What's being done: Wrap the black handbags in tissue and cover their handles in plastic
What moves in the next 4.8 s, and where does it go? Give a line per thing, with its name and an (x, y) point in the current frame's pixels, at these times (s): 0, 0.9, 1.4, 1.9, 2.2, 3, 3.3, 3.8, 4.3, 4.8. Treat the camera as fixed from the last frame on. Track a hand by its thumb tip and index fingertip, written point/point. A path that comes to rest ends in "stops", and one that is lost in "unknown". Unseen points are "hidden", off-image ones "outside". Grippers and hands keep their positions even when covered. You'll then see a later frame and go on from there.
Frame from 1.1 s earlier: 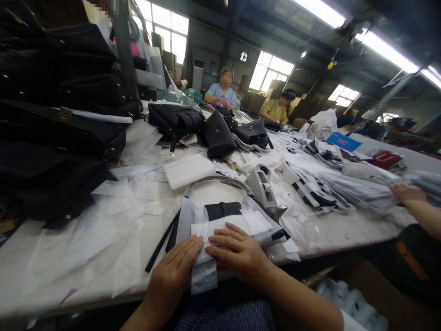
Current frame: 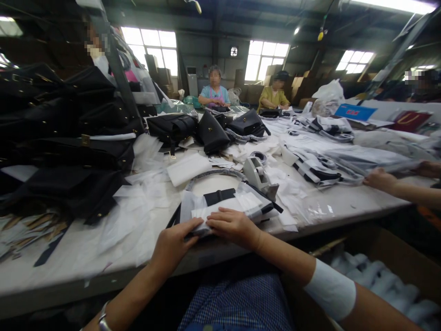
black handbag wrapped in white tissue: (222, 208) (221, 207) (221, 206) (220, 207) (220, 208) (220, 210) (221, 209) (218, 208) (212, 207) (212, 206)
translucent white tissue strip: (200, 226) (198, 221) (201, 222) (199, 219) (201, 234) (205, 273) (206, 280) (200, 269) (202, 223) (201, 220)
left hand: (197, 233)/(202, 221) (191, 233)/(200, 221) (193, 232)/(201, 223) (191, 245)/(203, 236) (190, 244)/(202, 236) (191, 245)/(202, 234) (191, 244)/(202, 234) (194, 253)/(201, 235) (194, 240)/(199, 232) (192, 234)/(195, 227)
right hand: (213, 231)/(208, 226) (204, 222)/(203, 221) (209, 228)/(206, 228) (216, 237)/(205, 233) (221, 269)/(222, 255) (203, 280)/(206, 291) (204, 290)/(207, 304) (207, 271)/(199, 253) (208, 213)/(195, 216) (199, 207)/(207, 214)

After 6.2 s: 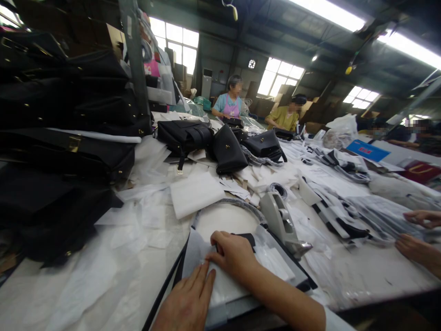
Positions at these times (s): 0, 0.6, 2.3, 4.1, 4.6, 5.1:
translucent white tissue strip: (215, 280) (217, 285) (212, 287) hidden hidden (207, 268)
right hand: (209, 256)/(212, 245) (235, 225)/(236, 224) (317, 262)/(314, 264) unknown

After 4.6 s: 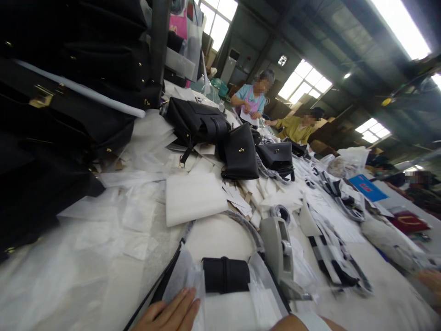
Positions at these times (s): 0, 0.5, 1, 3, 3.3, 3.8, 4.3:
black handbag wrapped in white tissue: hidden (221, 316) (224, 314) (228, 311) (226, 316) (227, 320) (225, 320)
translucent white tissue strip: hidden (193, 318) (198, 323) (199, 317) (196, 322) outside (194, 329)

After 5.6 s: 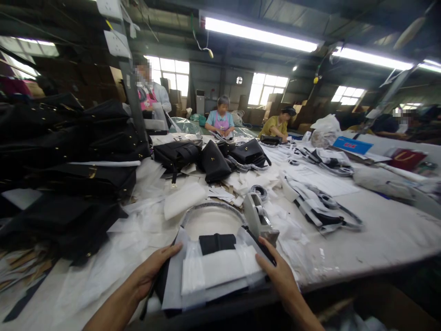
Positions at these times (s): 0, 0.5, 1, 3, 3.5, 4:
black handbag wrapped in white tissue: (219, 265) (198, 239) hidden (203, 231) stops
right hand: (259, 253)/(259, 239) (236, 224)/(237, 207) (248, 253)/(241, 245) unknown

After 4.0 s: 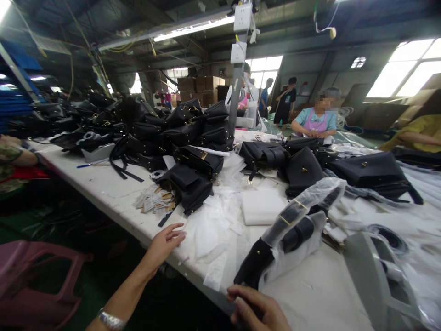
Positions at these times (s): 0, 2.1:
left hand: (185, 233)/(182, 226) (232, 191)/(230, 186)

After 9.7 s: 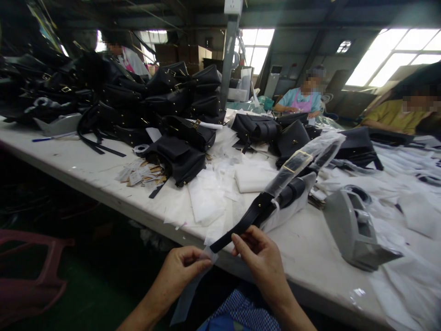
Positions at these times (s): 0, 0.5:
clear plastic strap sleeve: (188, 291) (203, 272)
left hand: (214, 261)/(211, 263) (221, 253)/(223, 249)

